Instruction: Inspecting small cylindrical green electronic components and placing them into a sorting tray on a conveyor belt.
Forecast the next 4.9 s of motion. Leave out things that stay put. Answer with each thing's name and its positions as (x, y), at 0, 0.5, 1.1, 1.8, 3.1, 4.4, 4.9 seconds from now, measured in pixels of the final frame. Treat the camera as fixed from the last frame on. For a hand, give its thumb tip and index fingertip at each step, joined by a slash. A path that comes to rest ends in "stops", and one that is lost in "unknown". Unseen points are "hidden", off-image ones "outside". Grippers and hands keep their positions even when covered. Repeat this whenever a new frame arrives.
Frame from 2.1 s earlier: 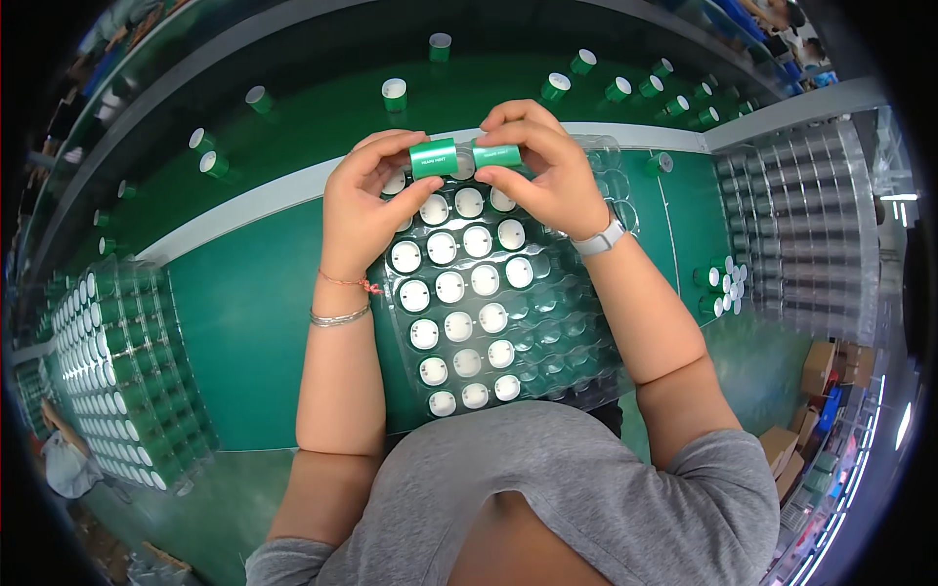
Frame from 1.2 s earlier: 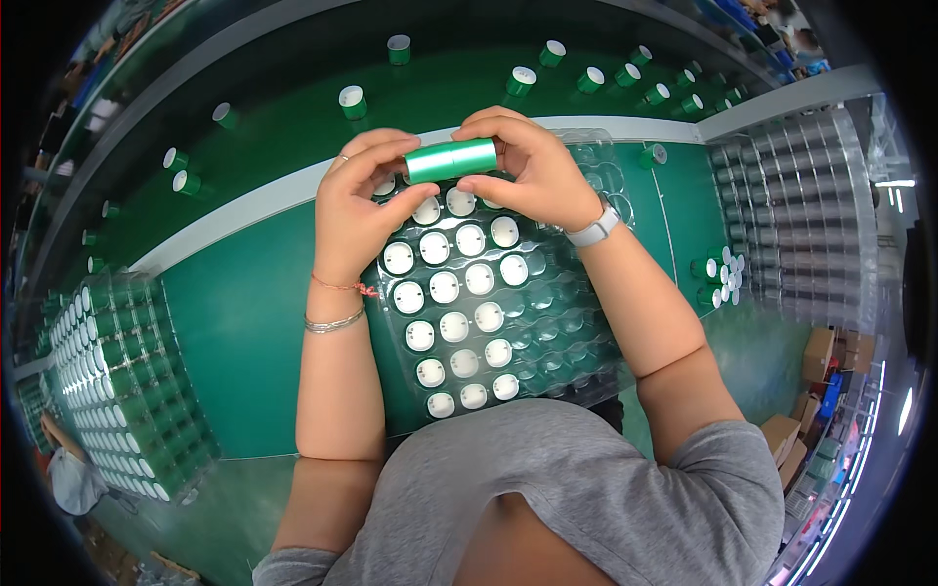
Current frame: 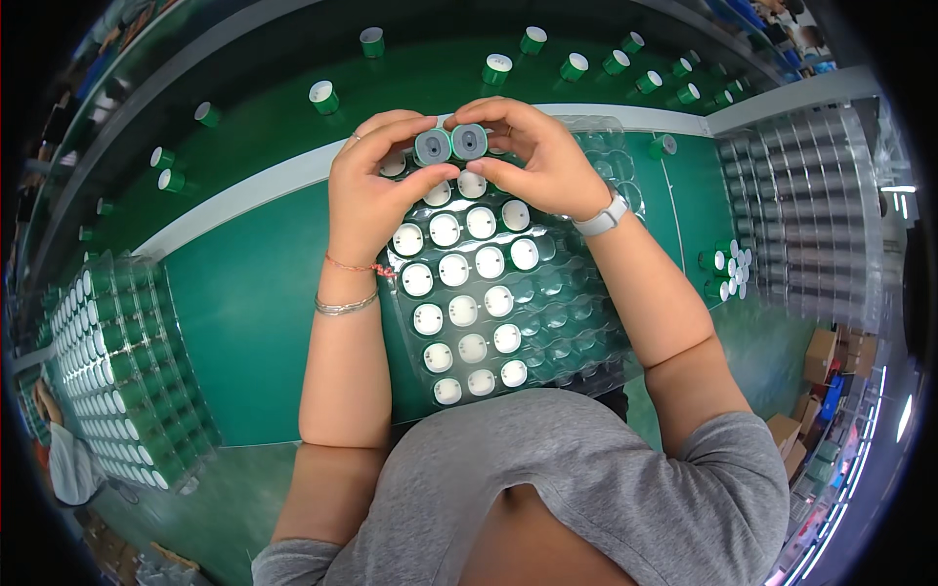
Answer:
green cylindrical component: (432, 146) (433, 149) (426, 134) (454, 166) (538, 329) stops
green cylindrical component: (469, 142) (469, 145) (546, 232) (533, 292) stops
green cylindrical component: (617, 63) (617, 63) (617, 63) (617, 63) (549, 54) hidden hidden
green cylindrical component: (649, 82) (649, 82) (649, 82) (649, 82) hidden (536, 72) (461, 165)
left hand: (453, 172)/(431, 123) (455, 175)/(436, 126) (429, 154)/(415, 111) (437, 190)/(431, 148) (372, 132)/(379, 121) (384, 132)/(390, 121) (444, 172)/(431, 118)
right hand: (478, 167)/(459, 121) (479, 166)/(457, 122) (544, 255)/(530, 216) (482, 243)/(486, 177) (543, 72)/(541, 30) (527, 80)/(528, 66) (467, 151)/(446, 117)

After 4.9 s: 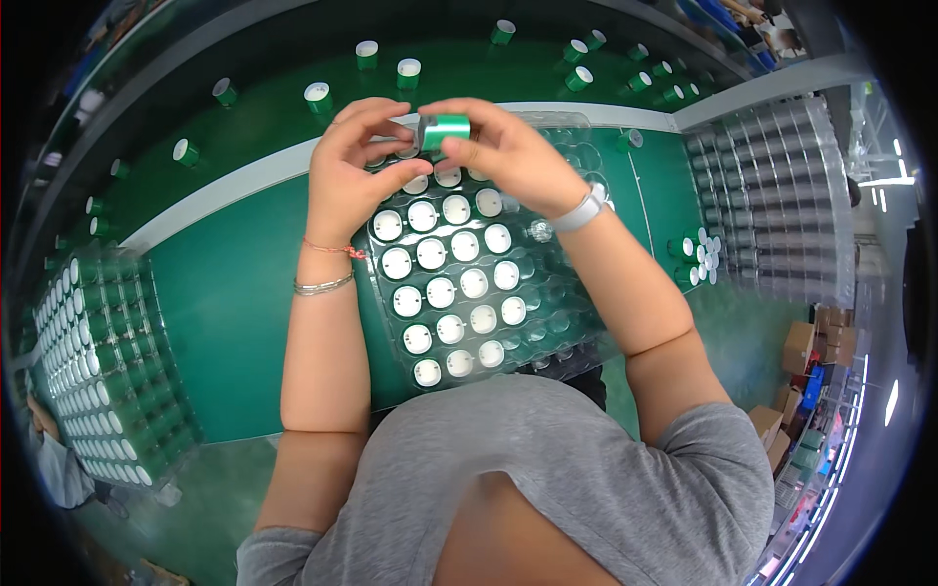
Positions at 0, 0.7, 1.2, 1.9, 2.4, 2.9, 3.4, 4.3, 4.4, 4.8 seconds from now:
green cylindrical component: hidden (409, 117) (408, 117) (413, 123) (415, 132) (416, 130) (407, 131) (412, 134) stops
green cylindrical component: (444, 133) (469, 120) (453, 120) (454, 121) (452, 127) (459, 123) (449, 124) (445, 132) stops
left hand: (422, 162)/(411, 111) (398, 139)/(385, 103) (406, 144)/(397, 101) (406, 144)/(405, 103) (408, 154)/(403, 101) (410, 155)/(402, 96) (410, 151)/(378, 79) (420, 155)/(383, 76) (420, 155)/(386, 78) (420, 157)/(393, 81)
right hand: (445, 141)/(425, 111) (472, 131)/(461, 96) (463, 136)/(459, 106) (463, 138)/(453, 107) (462, 138)/(453, 107) (467, 143)/(447, 99) (456, 148)/(443, 108) (450, 155)/(437, 114) stops

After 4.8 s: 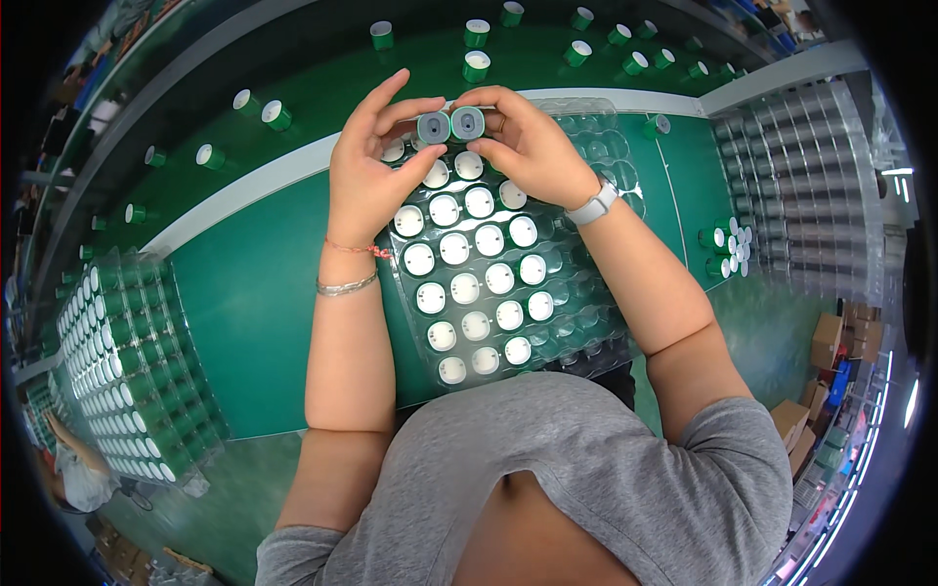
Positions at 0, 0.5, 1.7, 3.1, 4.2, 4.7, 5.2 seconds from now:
green cylindrical component: (434, 127) (431, 113) (553, 367) (560, 369) stops
green cylindrical component: (467, 123) (548, 170) (561, 338) stops
green cylindrical component: hidden hidden hidden hidden (608, 263) (597, 267) (586, 275)
left hand: (443, 148)/(410, 73) (423, 130)/(405, 78) (507, 366)/(517, 325) (512, 375)/(523, 347) (546, 305)/(540, 255) stops
right hand: (474, 147)/(459, 104) (555, 199)/(539, 161) (548, 383)/(553, 354) (498, 15)/(507, 6) (608, 284)/(594, 243) (599, 285)/(596, 249) (580, 298)/(595, 238)

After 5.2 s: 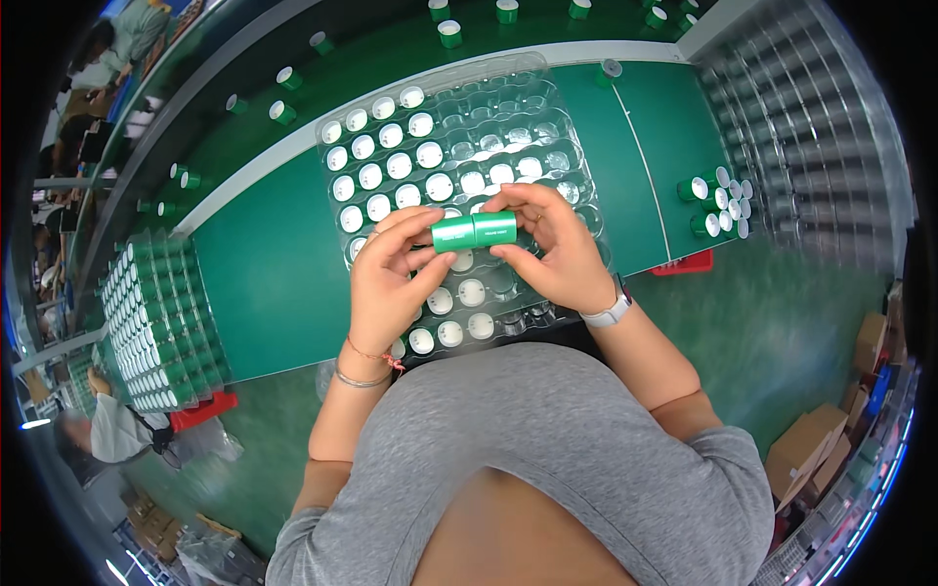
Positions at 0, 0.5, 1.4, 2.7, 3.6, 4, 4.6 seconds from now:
green cylindrical component: (453, 234) (456, 236) (454, 234) (463, 239) (482, 250) stops
green cylindrical component: (495, 229) (497, 232) (494, 227) (498, 228) (524, 238) stops
left hand: (450, 258)/(443, 212) (450, 253)/(443, 214) (468, 253)/(451, 206) (476, 258)/(460, 213) (489, 269)/(480, 232) stops
right hand: (495, 253)/(497, 189) (498, 248)/(492, 205) (497, 256)/(488, 206) (498, 251)/(491, 209) (502, 249)/(496, 233) stops

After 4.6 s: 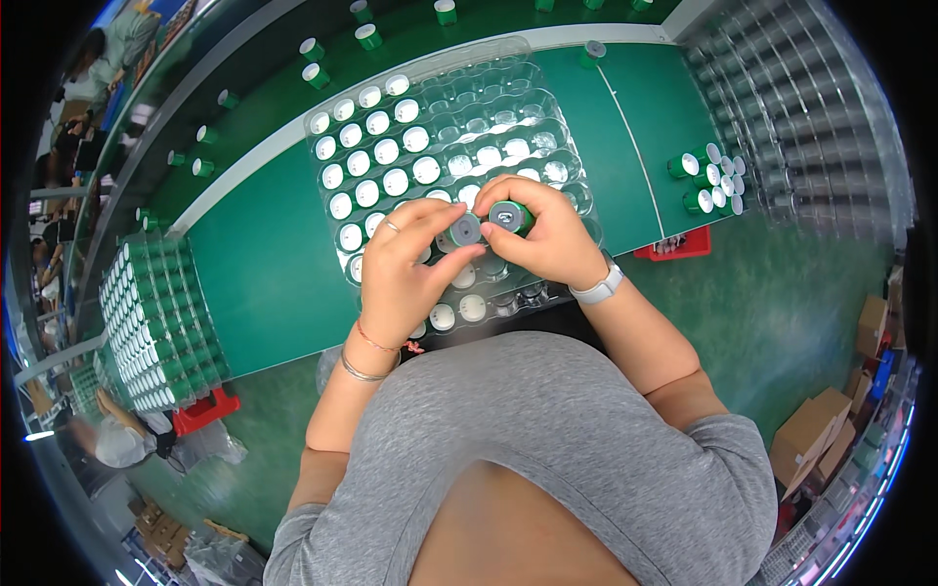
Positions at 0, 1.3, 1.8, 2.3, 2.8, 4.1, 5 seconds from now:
green cylindrical component: (465, 229) (467, 229) (455, 222) (436, 211) (405, 216) (448, 102) (448, 102)
green cylindrical component: (510, 217) (510, 216) (505, 201) (497, 175) (448, 68) (437, 76) (437, 76)
green cylindrical component: hidden hidden hidden (474, 8) (474, 8) (474, 8) (439, 202)
green cylindrical component: hidden hidden hidden hidden outside outside (405, 169)
left hand: (477, 251)/(463, 207) (481, 251)/(469, 208) (469, 248)/(450, 203) (432, 236)/(415, 197) (380, 245)/(364, 208) (383, 224)/(362, 189) (408, 226)/(375, 182)
right hand: (487, 230)/(483, 215) (489, 235)/(486, 210) (493, 231)/(491, 186) (475, 210)/(476, 157) (430, 87)/(424, 53) (416, 27)/outside (410, 175)/(407, 157)

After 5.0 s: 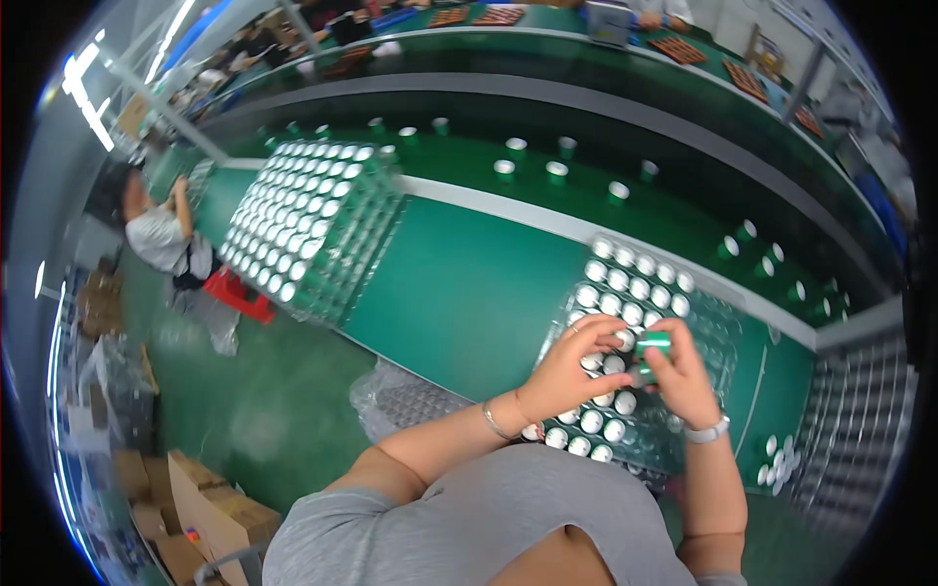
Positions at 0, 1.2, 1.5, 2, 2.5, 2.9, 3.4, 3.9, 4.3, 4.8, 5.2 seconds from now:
green cylindrical component: (642, 375) (631, 354) (634, 357) (635, 361) (634, 362) (631, 359) (627, 360) stops
green cylindrical component: (654, 344) (670, 364) (667, 367) (661, 372) (659, 372) (657, 368) (672, 362) (663, 374) (654, 382) (654, 382) (697, 346)
right hand: (646, 346)/(647, 331) (649, 378)/(661, 346) (647, 381)/(661, 348) (666, 348)/(658, 371) (660, 351)/(656, 372) (642, 377)/(652, 359) (659, 373)/(659, 342) (645, 386)/(662, 359) (636, 396)/(653, 367) (636, 398)/(652, 369) (677, 355)/(690, 325)

